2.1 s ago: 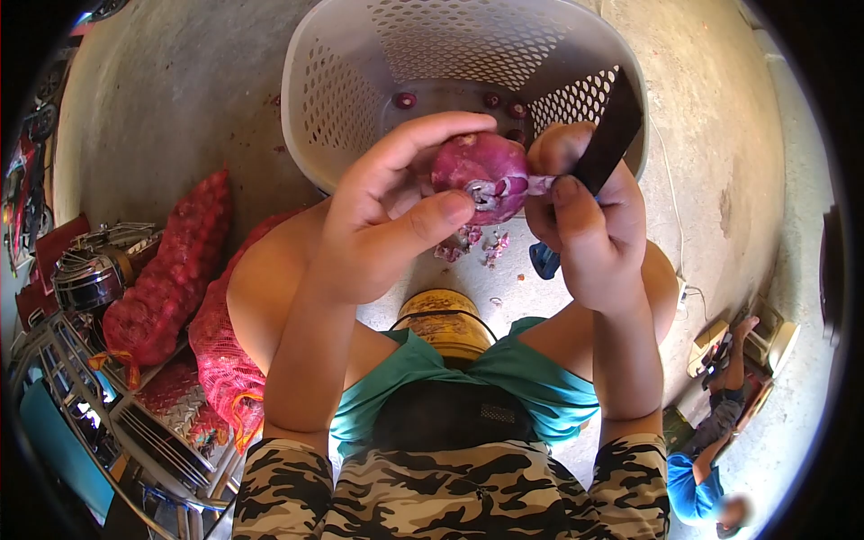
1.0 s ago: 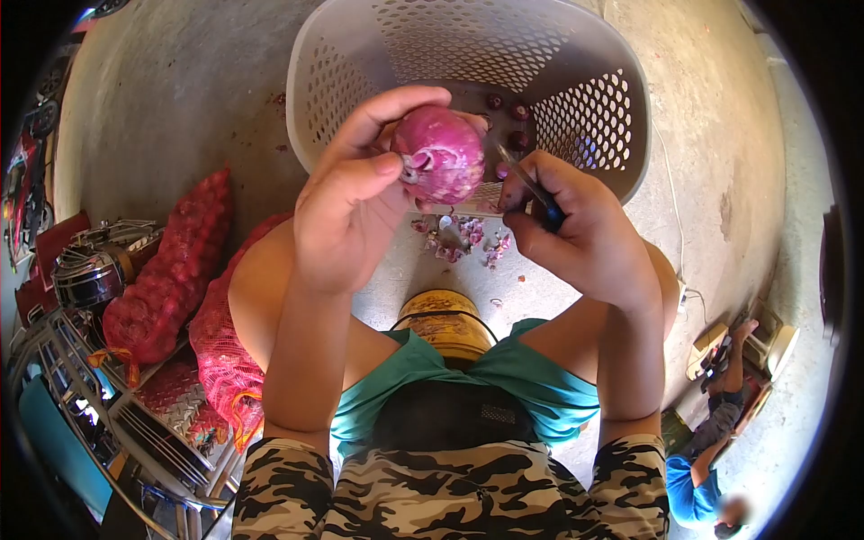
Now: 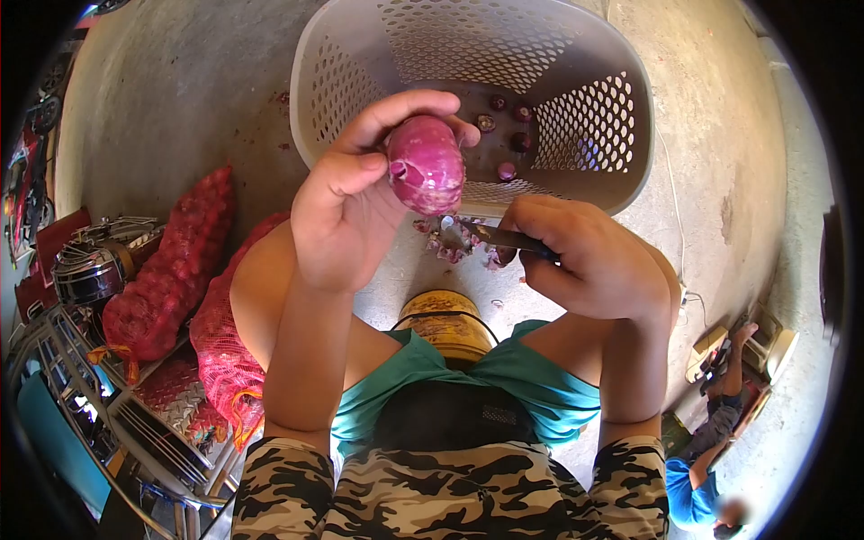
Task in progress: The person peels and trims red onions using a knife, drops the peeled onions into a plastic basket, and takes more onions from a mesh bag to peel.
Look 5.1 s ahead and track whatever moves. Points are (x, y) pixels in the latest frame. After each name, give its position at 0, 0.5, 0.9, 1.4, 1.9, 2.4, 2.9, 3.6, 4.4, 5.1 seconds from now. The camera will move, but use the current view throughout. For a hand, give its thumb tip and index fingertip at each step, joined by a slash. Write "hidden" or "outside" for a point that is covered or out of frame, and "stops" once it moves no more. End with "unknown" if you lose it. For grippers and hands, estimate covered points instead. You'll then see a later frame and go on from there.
pinkish-purple onion: (425, 165) (452, 154) (454, 149) (461, 163) (461, 165) (459, 167) (470, 179) (464, 173) (464, 172) (461, 164)
blue-handled knife: (527, 243) (513, 232) (543, 209) (538, 205) (538, 207) (538, 207) (550, 194) (538, 218) (539, 203) (525, 214)
left hand: (364, 147)/(444, 95) (423, 152)/(436, 88) (459, 193)/(438, 87) (478, 221)/(461, 104) (472, 221)/(463, 105) (472, 221)/(462, 108) (468, 229)/(464, 115) (470, 225)/(474, 122) (473, 221)/(463, 110) (473, 215)/(461, 108)
right hand: (527, 263)/(513, 237) (512, 260)/(507, 232) (527, 239)/(517, 168) (515, 240)/(507, 162) (513, 247)/(506, 167) (513, 239)/(506, 170) (543, 238)/(521, 156) (519, 256)/(500, 174) (528, 233)/(507, 166) (510, 251)/(501, 153)

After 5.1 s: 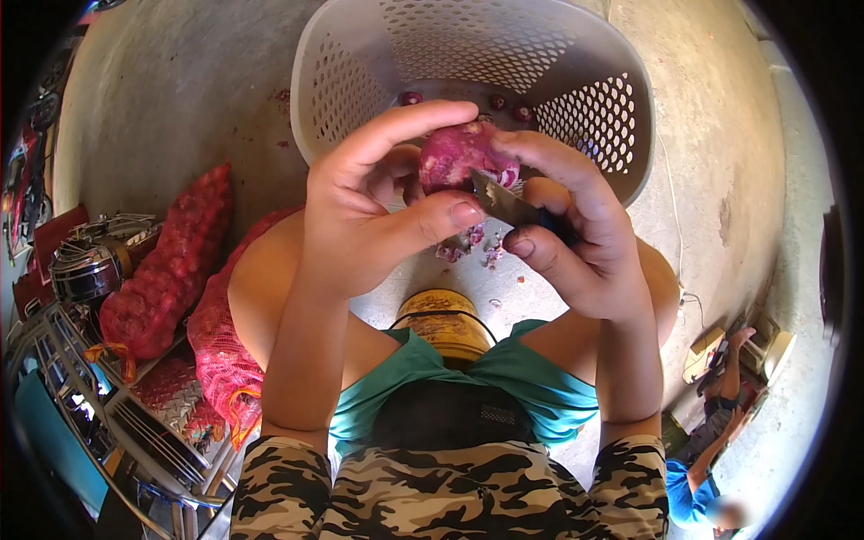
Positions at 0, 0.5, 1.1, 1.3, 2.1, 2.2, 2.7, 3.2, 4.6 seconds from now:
pinkish-purple onion: (466, 162) (459, 160) (464, 152) (467, 152) (464, 146) (465, 148) (458, 152) (466, 150) (425, 126)
blue-handled knife: (529, 213) (534, 197) (526, 168) (531, 170) (532, 198) (530, 199) (528, 180) (526, 158) (517, 213)
left hand: (477, 214)/(466, 106) (479, 208)/(467, 112) (481, 194)/(464, 108) (483, 195)/(462, 108) (483, 199)/(459, 103) (484, 203)/(461, 104) (488, 204)/(464, 110) (481, 192)/(464, 109) (381, 127)/(405, 71)
right hand: (514, 250)/(505, 152) (509, 215)/(501, 159) (527, 195)/(496, 137) (540, 178)/(499, 126) (513, 210)/(527, 103) (511, 207)/(521, 108) (506, 198)/(500, 137) (532, 182)/(510, 125) (504, 229)/(505, 183)

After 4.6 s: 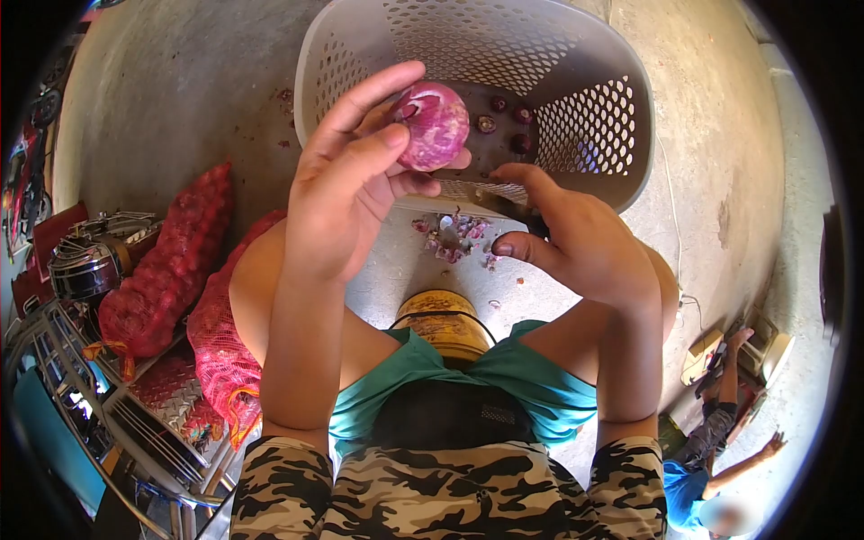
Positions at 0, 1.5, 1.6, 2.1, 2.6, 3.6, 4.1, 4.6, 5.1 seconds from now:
pinkish-purple onion: (431, 126) (454, 128) (455, 129) (470, 136) (466, 131) (407, 167) stops
blue-handled knife: (520, 212) (541, 164) (539, 164) (546, 163) (566, 157) (596, 143) (577, 145) (563, 157) (547, 186)
left hand: (389, 125)/(411, 70) (384, 112)/(485, 112) (390, 113)/(487, 108) (401, 126)/(482, 103) (493, 159)/(462, 88) (232, 297)/(230, 280) (246, 373)/(234, 364) (259, 386)/(245, 381) (278, 390)/(255, 378)
right hand: (507, 227)/(508, 182) (519, 180)/(522, 163) (517, 179)/(526, 170) (512, 177)/(524, 178) (529, 169)/(532, 177) (584, 139)/(575, 142) (551, 164)/(556, 162) (540, 181)/(551, 153) (516, 213)/(530, 167)

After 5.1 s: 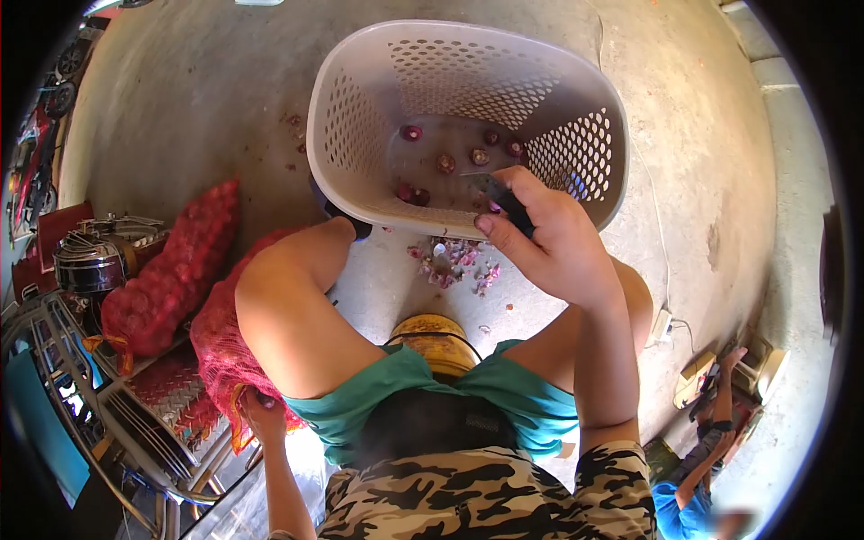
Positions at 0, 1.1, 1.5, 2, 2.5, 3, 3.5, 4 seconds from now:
blue-handled knife: (510, 205) (537, 192) (617, 111) (543, 159) (525, 184) (504, 179) (486, 174) (476, 170)
dark red onion with pale patch: (263, 400) (396, 254) (495, 111) (468, 137) (462, 164) (456, 166) (444, 161) (443, 162)
left hand: (272, 396)/(251, 383) (382, 296)/(409, 207) (441, 75)/(516, 59) (406, 106)/(465, 83) (419, 142)/(466, 110) (411, 155)/(452, 120) (405, 159)/(434, 120) (406, 165)/(430, 121)
right hand: (484, 227)/(497, 190) (516, 214)/(511, 174) (583, 137)/(585, 115) (513, 185)/(521, 161) (471, 225)/(511, 186) (454, 202)/(490, 159) (443, 194)/(488, 186) (444, 186)/(477, 182)

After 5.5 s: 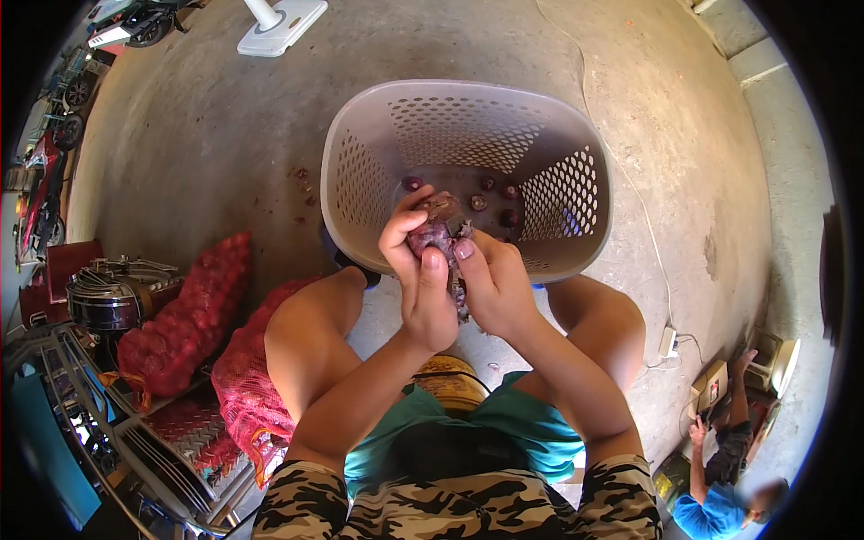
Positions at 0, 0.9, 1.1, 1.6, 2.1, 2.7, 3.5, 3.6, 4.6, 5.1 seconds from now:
blue-handled knife: (458, 239) (489, 229) (488, 229) (477, 240) (462, 269) (469, 307) (461, 292) (472, 262) (500, 262) (481, 270)
dark red onion with pale patch: (437, 225) (460, 224) (458, 223) (446, 218) (425, 212) (405, 205) (423, 214) (420, 212) (452, 233) (449, 228)
left hand: (428, 253)/(416, 207) (459, 268)/(446, 180) (464, 270)/(442, 178) (446, 261)/(422, 174) (388, 235)/(402, 166) (364, 223)/(378, 160) (388, 227)/(400, 168) (385, 227)/(397, 167) (424, 240)/(433, 196) (414, 223)/(429, 201)
right hand: (454, 244)/(449, 249) (471, 245)/(467, 244) (472, 243)/(460, 238) (470, 259)/(470, 264) (453, 303)/(465, 286) (471, 313)/(486, 311) (473, 302)/(476, 290) (482, 286)/(483, 274) (465, 286)/(503, 261) (458, 299)/(496, 277)

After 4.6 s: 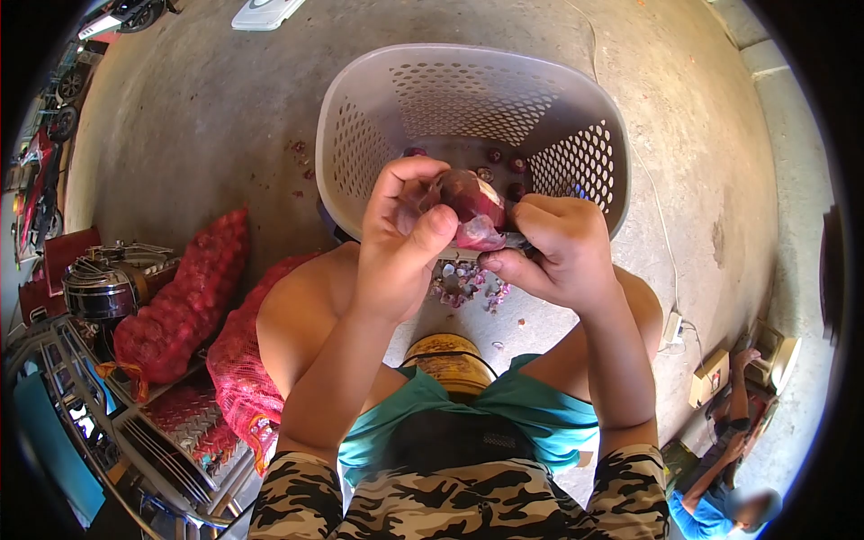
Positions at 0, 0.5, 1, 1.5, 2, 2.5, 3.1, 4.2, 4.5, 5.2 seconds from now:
blue-handled knife: (518, 242) (496, 250) (480, 274) (474, 282) (478, 272) (542, 217) (526, 223) (526, 228) (503, 237) (535, 196)
dark red onion with pale patch: (464, 207) (461, 200) (446, 196) (429, 179) (427, 167) (443, 188) (469, 207) (461, 198) (461, 198) (459, 184)
left hand: (433, 214)/(441, 163) (420, 194)/(436, 169) (371, 177)/(424, 161) (357, 164)/(411, 147) (357, 159)/(415, 134) (370, 167)/(449, 147) (413, 183)/(480, 167) (390, 173)/(468, 160) (384, 175)/(458, 159) (394, 171)/(436, 146)
right hand: (478, 269)/(521, 241) (469, 283)/(513, 259) (460, 300)/(490, 275) (461, 297)/(485, 284) (474, 288)/(504, 280) (515, 243)/(543, 232) (492, 253)/(531, 235) (481, 245)/(522, 216) (473, 258)/(514, 233) (520, 215)/(524, 204)

